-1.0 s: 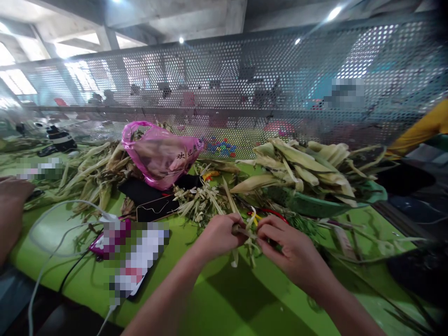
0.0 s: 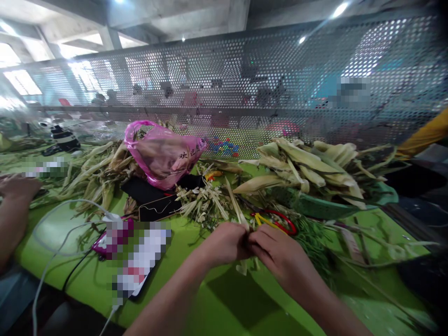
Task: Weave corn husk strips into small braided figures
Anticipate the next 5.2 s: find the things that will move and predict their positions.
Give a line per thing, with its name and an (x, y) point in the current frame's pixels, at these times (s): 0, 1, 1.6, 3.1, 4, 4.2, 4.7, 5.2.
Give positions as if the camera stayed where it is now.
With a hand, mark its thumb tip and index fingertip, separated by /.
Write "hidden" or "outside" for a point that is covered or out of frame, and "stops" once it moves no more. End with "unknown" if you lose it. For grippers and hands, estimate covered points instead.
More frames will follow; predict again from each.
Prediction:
corn husk strips being braided: (247, 235) (228, 219) (225, 220) (248, 223) (260, 235) (260, 233) (248, 224) (247, 224)
left hand: (252, 253)/(246, 252) (234, 204)/(224, 208) (226, 199)/(221, 204) (251, 224)/(244, 216) (264, 237)/(258, 231) (264, 231)/(258, 239) (250, 215)/(249, 224) (245, 209)/(245, 224)
right hand: (253, 242)/(248, 247) (230, 242)/(232, 242) (239, 258)/(244, 263) (277, 218)/(258, 211) (264, 225)/(265, 227) (268, 223)/(268, 223) (261, 226)/(258, 228) (262, 227)/(265, 236)

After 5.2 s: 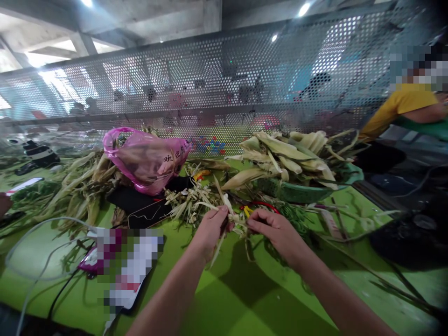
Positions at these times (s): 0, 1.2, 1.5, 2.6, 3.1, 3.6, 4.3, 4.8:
corn husk strips being braided: (233, 218) (238, 217) (234, 216) (263, 241) (240, 215) (241, 218) (249, 228) (241, 216)
left hand: (230, 205)/(232, 219) (240, 215)/(237, 213) (234, 210)/(234, 215) (272, 248)/(274, 252) (240, 213)/(241, 213) (242, 214)/(238, 222) (254, 222)/(252, 232) (240, 211)/(243, 219)
right hand: (247, 219)/(251, 228) (241, 224)/(244, 232) (239, 231)/(246, 241) (259, 210)/(256, 208) (249, 218)/(251, 215) (252, 217)/(250, 218) (250, 213)/(253, 218) (246, 219)/(247, 218)

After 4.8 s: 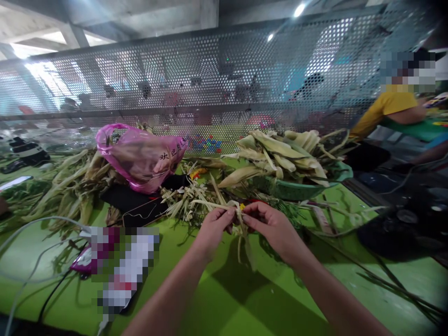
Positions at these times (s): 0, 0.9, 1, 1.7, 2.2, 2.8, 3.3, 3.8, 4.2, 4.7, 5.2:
corn husk strips being braided: (237, 213) (238, 214) (241, 213) (238, 211) (238, 213) (237, 213) (243, 218) (246, 218) (239, 215) (238, 215) (227, 208)
left hand: (236, 208)/(239, 216) (243, 214)/(239, 216) (247, 217)/(247, 220) (235, 208)/(235, 215) (237, 211)/(234, 219) (239, 209)/(237, 216) (247, 217)/(241, 221) (248, 219)/(243, 223) (239, 212)/(238, 216) (243, 216)/(237, 224) (230, 205)/(228, 214)
right hand: (242, 216)/(243, 215) (244, 214)/(240, 213) (245, 211)/(240, 210) (244, 211)/(242, 213) (238, 219)/(241, 219) (242, 213)/(239, 215) (245, 212)/(249, 215) (251, 209)/(253, 212) (242, 214)/(246, 219) (245, 216)/(247, 220) (247, 213)/(249, 209)

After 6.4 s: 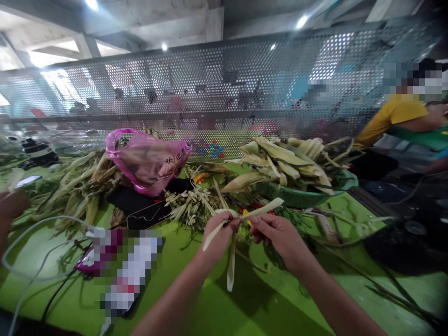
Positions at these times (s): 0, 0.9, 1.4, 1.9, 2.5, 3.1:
corn husk strips being braided: (237, 220) (237, 222) (231, 215) (229, 226) (236, 218) (234, 214)
left hand: (240, 221)/(241, 229) (243, 223)/(243, 229) (232, 210)/(233, 217) (237, 223)/(233, 230) (238, 215)/(237, 217) (235, 212)/(239, 212)
right hand: (249, 216)/(250, 231) (247, 221)/(244, 217) (239, 227)/(242, 233) (232, 240)/(222, 229) (247, 223)/(245, 223) (242, 229)/(234, 225)

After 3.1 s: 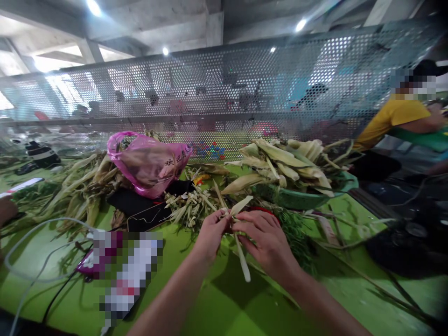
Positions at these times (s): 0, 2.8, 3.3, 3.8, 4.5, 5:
corn husk strips being braided: (233, 217) (235, 216) (234, 223) (253, 232) (267, 225) (258, 222)
left hand: (235, 214)/(238, 214) (237, 221)/(234, 226) (238, 226)/(233, 229) (258, 236)/(258, 236) (274, 224)/(268, 229) (265, 219)/(264, 224)

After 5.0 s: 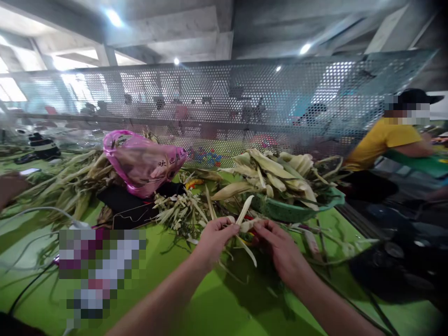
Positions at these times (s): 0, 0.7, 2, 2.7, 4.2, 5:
corn husk strips being braided: (239, 228) (244, 233) (247, 241) (249, 242) (249, 239) (251, 239)
left hand: (244, 225)/(244, 230) (241, 248)/(242, 253) (246, 251)/(246, 254) (248, 254)/(246, 245) (243, 242)/(244, 242) (236, 238)/(237, 243)
right hand: (253, 224)/(254, 227) (248, 238)/(248, 239) (251, 243)/(248, 246) (249, 244)/(249, 250) (250, 240)/(249, 240) (256, 239)/(255, 242)

